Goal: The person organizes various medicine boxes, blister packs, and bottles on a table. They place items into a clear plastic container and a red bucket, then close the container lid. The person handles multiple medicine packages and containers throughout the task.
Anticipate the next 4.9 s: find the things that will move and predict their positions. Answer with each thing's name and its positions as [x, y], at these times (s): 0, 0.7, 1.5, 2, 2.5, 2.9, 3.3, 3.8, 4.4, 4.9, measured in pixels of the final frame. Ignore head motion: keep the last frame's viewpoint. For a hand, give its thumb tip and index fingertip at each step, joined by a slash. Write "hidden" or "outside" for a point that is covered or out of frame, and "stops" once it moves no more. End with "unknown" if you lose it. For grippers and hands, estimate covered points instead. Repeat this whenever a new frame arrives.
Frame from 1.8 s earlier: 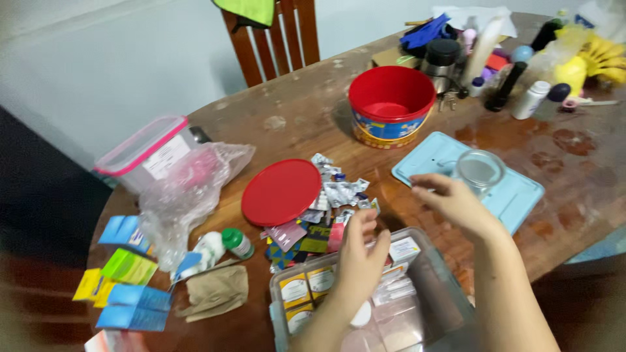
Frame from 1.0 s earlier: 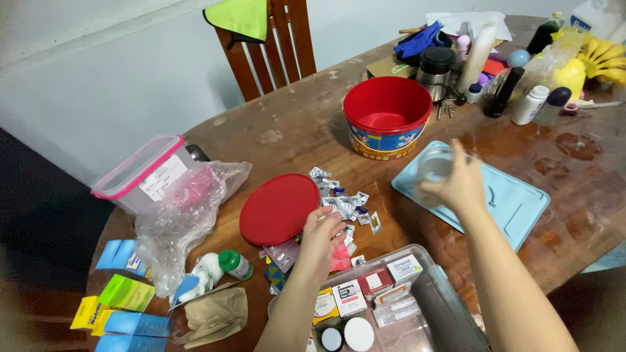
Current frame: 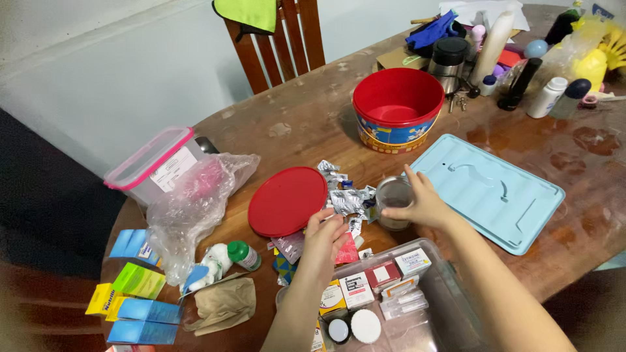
light blue box lid: [485, 192] [473, 190] [480, 188] [606, 96] [323, 184] [312, 313] outside outside outside outside
left hand: [337, 218]/[332, 210] [385, 213]/[384, 206] [367, 210]/[364, 203] [359, 184]/[358, 176] [329, 200]/[335, 182] [239, 302]/[262, 275] [235, 331]/[249, 306] outside/[261, 338] outside/[259, 333] [289, 344]/[289, 340]
right hand: [387, 215]/[407, 167] [504, 230]/[532, 243] [519, 224]/[535, 234] [608, 163]/outside [355, 263]/[337, 236] [457, 208]/[473, 166] [459, 263]/[464, 245] [456, 305]/[464, 293] [457, 304]/[463, 292] [453, 276]/[456, 274]

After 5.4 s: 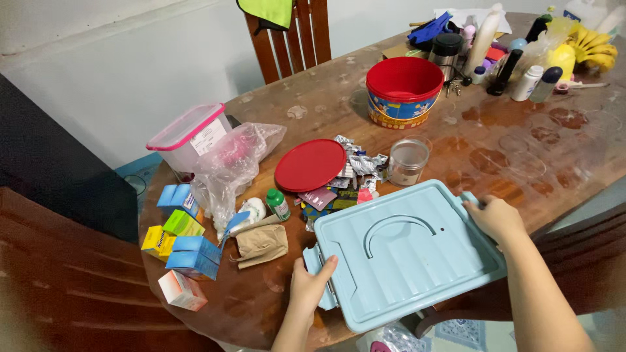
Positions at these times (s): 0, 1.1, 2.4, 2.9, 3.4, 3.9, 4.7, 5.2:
light blue box lid: [407, 252] [400, 245] [400, 246] [394, 245] [400, 245] [394, 247] [401, 247] [410, 233]
clear plastic medicine box: [407, 271] [407, 271] [407, 271] [407, 271] [407, 271] [407, 271] [407, 271] [410, 253]
left hand: [334, 260]/[320, 260] [338, 257]/[318, 234] [350, 261]/[355, 226] [333, 261]/[333, 232] [323, 224]/[318, 230] [320, 224]/[315, 224] [323, 225]/[313, 227] [338, 257]/[324, 259]
right hand: [466, 204]/[478, 205] [458, 216]/[447, 193] [452, 214]/[440, 196] [444, 215]/[438, 193] [328, 261]/[340, 262] [335, 259]/[340, 267] [363, 241]/[366, 234] [453, 219]/[472, 226]

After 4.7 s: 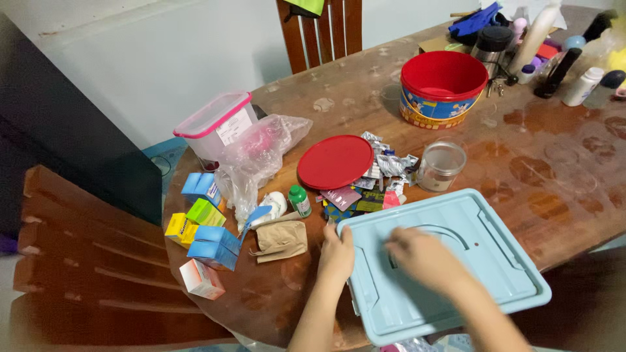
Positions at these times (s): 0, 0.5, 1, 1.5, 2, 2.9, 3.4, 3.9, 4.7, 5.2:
light blue box lid: [438, 264] [435, 258] [445, 232] [368, 83] [350, 79] [338, 84] [336, 88] stops
clear plastic medicine box: [436, 280] [443, 268] [455, 245] [377, 116] [354, 106] [342, 109] [338, 118] stops
red bucket with cartoon print: [442, 88] [442, 88] [442, 88] [442, 88] [442, 88] [442, 88] [435, 67] [421, 22] [364, 159] [405, 241]
left hand: [346, 225]/[335, 225] [361, 261]/[345, 260] [353, 247]/[333, 240] [304, 92]/[301, 101] [298, 89]/[288, 97] [298, 89]/[290, 97] [360, 80]/[355, 77] [377, 80]/[340, 63] [325, 212]/[309, 178] [361, 278]/[343, 236]
right hand: [390, 248]/[393, 239] [489, 231]/[509, 240] [521, 206]/[536, 202] [427, 61]/[444, 66] [397, 63]/[409, 66] [379, 72]/[388, 78] [440, 105]/[443, 98] [448, 101]/[440, 92] [442, 171]/[474, 135] [435, 171]/[465, 126]

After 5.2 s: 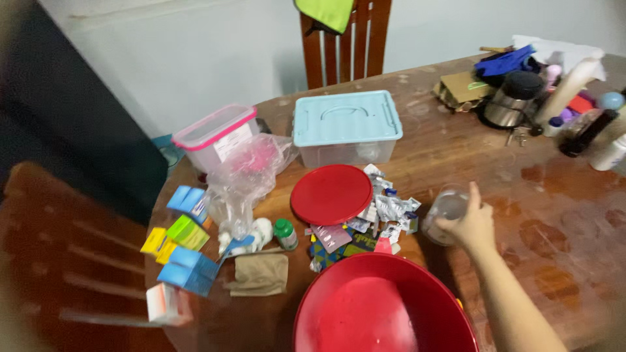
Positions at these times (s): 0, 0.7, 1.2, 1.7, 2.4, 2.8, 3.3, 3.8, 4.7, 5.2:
small clear jar with silver rim: [447, 217] [526, 208] [554, 200] stops
red bucket with cartoon print: [383, 315] [443, 258] [489, 240] [478, 250] stops
silver foil medicine strip: [389, 208] [389, 208] [389, 208] [389, 208] [389, 208] [389, 208] [395, 193] [428, 226] [470, 247] [480, 241]
left hand: [332, 341]/[324, 286] [387, 295]/[377, 256] [440, 261]/[430, 238] [432, 261]/[419, 234] [355, 219]/[354, 203] [392, 201]/[390, 182] [391, 192]/[387, 177] [421, 237]/[419, 220] [445, 262]/[446, 242] [447, 263]/[444, 241]
right hand: [437, 223]/[476, 182] [511, 204]/[576, 182] [536, 198]/[606, 178] [502, 231]/[523, 207] [395, 249]/[397, 239] [383, 269]/[382, 259] [445, 269]/[440, 257] [456, 245]/[460, 224] [491, 240]/[483, 225] [490, 237]/[483, 224]

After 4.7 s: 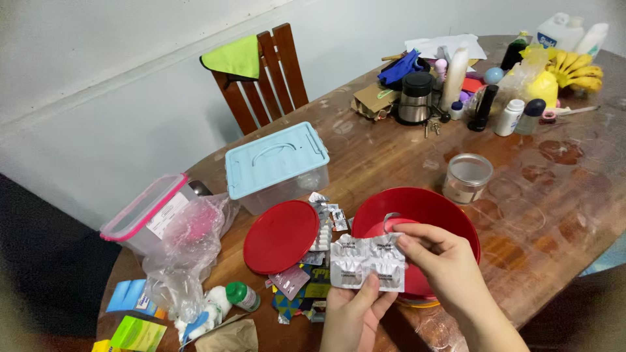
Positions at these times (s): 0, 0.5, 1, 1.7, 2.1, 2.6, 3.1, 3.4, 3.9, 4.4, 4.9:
silver foil medicine strip: [368, 262] [370, 256] [394, 233] [388, 252] [383, 250] stops
blister pack of white tablets: [322, 238] [322, 238] [322, 238] [322, 238] [327, 233] [331, 240] [365, 261] [365, 261] [376, 252] [367, 269] [375, 277]
left hand: [372, 274]/[371, 253] [377, 273]/[372, 251] [295, 272]/[286, 261] [315, 246]/[315, 240] [323, 247]/[318, 240] [298, 246]/[319, 238] [334, 275]/[345, 257] [355, 280]/[355, 271] [332, 278]/[327, 252] [338, 289]/[321, 259] [362, 316]/[323, 273]
right hand: [404, 239]/[396, 227] [403, 236]/[397, 225] [420, 221]/[420, 211] [411, 248]/[408, 240] [405, 234]/[403, 218] [386, 237]/[377, 229] [398, 244]/[391, 236] [405, 251]/[391, 234] [414, 247]/[412, 227] [418, 289]/[411, 242] [435, 266]/[432, 225]

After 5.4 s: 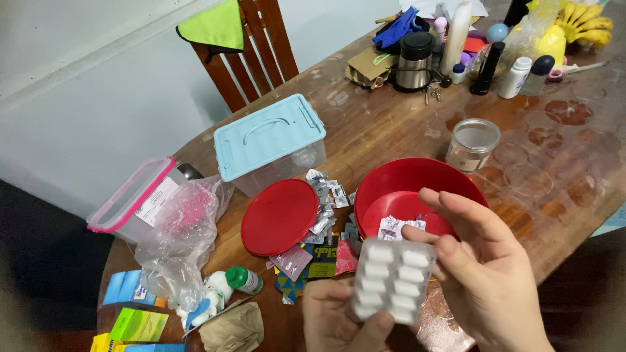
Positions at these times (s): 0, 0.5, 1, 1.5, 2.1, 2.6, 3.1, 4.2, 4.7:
blister pack of white tablets: [392, 282] [378, 286] [386, 289] [381, 283] [410, 224] [412, 243] stops
red foil medicine strip: [345, 257] [345, 257] [345, 257] [345, 257] [345, 257] [345, 257] [344, 247] [342, 256] [417, 196]
left hand: [389, 310]/[347, 286] [399, 305]/[372, 250] [416, 309]/[401, 258] [408, 292]/[386, 253] [318, 252]/[298, 231] [341, 279]/[343, 260] [343, 263]/[339, 253] [303, 244]/[305, 241] [327, 249]/[319, 234]
right hand: [446, 241]/[444, 200] [412, 252]/[394, 228] [419, 258]/[410, 235] [426, 253]/[415, 231] [418, 219]/[413, 193] [411, 232]/[403, 214] [394, 224]/[394, 206] [397, 290]/[386, 256] [438, 218]/[441, 184]

